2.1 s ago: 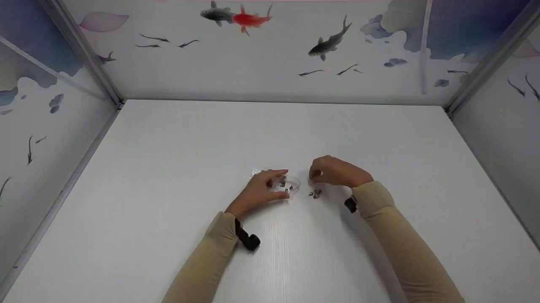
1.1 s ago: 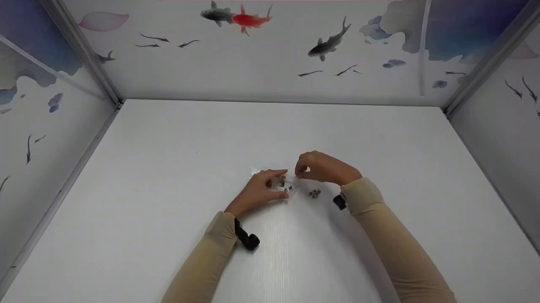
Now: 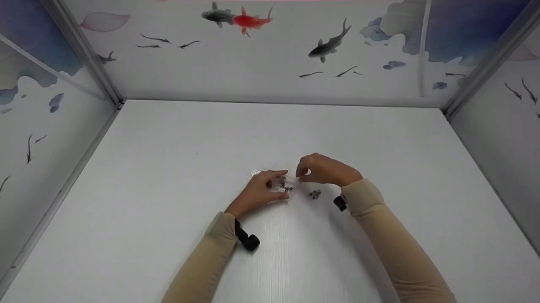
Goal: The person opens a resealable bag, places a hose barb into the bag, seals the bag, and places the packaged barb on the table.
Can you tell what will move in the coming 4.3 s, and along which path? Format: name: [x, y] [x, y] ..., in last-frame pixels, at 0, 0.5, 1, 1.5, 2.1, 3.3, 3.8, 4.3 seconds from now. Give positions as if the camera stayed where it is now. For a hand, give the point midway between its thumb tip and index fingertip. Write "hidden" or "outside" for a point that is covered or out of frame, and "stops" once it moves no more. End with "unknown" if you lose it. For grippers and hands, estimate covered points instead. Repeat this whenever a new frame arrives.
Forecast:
small metal hose barb: hidden hidden hidden [318, 192] [318, 192] [307, 181] [299, 180] [293, 180]
right hand: [302, 181] [312, 186] [320, 191] [321, 194] [321, 193] [311, 183] [303, 182] [298, 182]

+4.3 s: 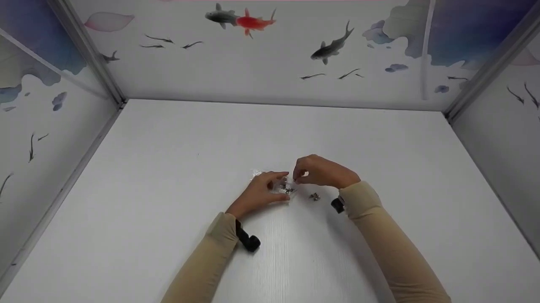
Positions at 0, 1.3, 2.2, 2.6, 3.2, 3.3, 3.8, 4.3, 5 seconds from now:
small metal hose barb: hidden [311, 196] [310, 195] [309, 195] [309, 194] [308, 193] [304, 183] [298, 180] [292, 180]
right hand: [299, 184] [313, 190] [312, 196] [312, 196] [312, 193] [312, 192] [308, 186] [303, 183] [297, 183]

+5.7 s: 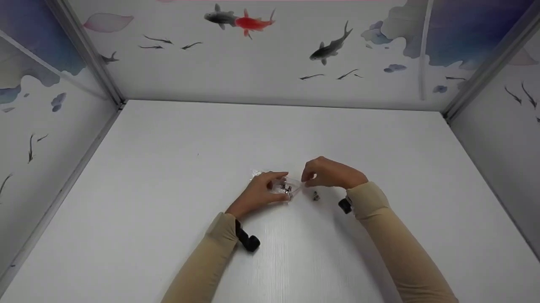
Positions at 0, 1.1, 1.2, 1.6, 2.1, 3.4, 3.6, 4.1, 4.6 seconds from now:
small metal hose barb: [316, 194] [314, 194] [314, 194] [313, 193] [313, 193] [298, 180] [296, 180] [291, 180] hidden
right hand: [308, 186] [316, 194] [316, 195] [315, 194] [315, 193] [302, 182] stops

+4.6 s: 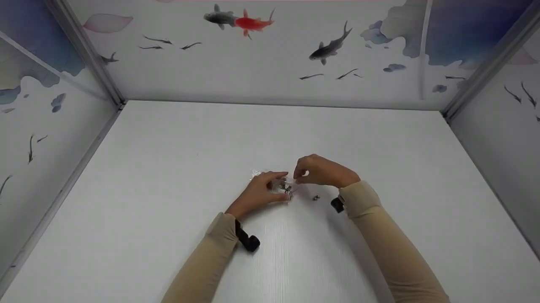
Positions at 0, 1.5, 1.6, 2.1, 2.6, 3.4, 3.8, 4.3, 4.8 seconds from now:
small metal hose barb: [317, 197] [317, 197] [317, 197] [316, 196] [316, 196] [308, 186] [301, 184] [294, 182] [292, 181]
right hand: [300, 183] [318, 198] [318, 198] [318, 197] [318, 195] [312, 187] [306, 184] [298, 183] [297, 183]

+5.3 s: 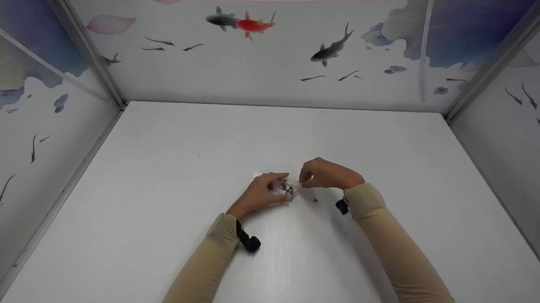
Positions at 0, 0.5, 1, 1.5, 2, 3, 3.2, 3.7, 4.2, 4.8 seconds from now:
small metal hose barb: [316, 200] [316, 200] [315, 200] [315, 200] [314, 199] [308, 192] [305, 189] [297, 184] [292, 183] hidden
right hand: [305, 187] [313, 193] [317, 200] [317, 200] [316, 199] [313, 192] [310, 190] [301, 185] stops

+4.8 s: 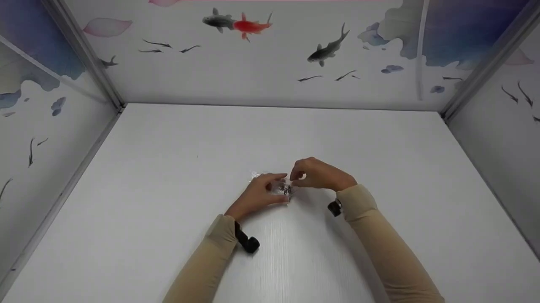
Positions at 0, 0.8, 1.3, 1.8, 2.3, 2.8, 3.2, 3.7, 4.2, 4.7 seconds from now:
clear resealable plastic bag: [281, 189] [281, 192] [281, 193] [279, 193] [280, 191] [281, 185] [286, 179] [295, 174] stops
left hand: [293, 187] [290, 181] [287, 176] [288, 181] [286, 178] [283, 168] [280, 162] [283, 160] stops
right hand: [296, 184] [300, 184] [295, 203] [293, 206] [297, 201] [302, 182] [308, 169] [316, 159] stops

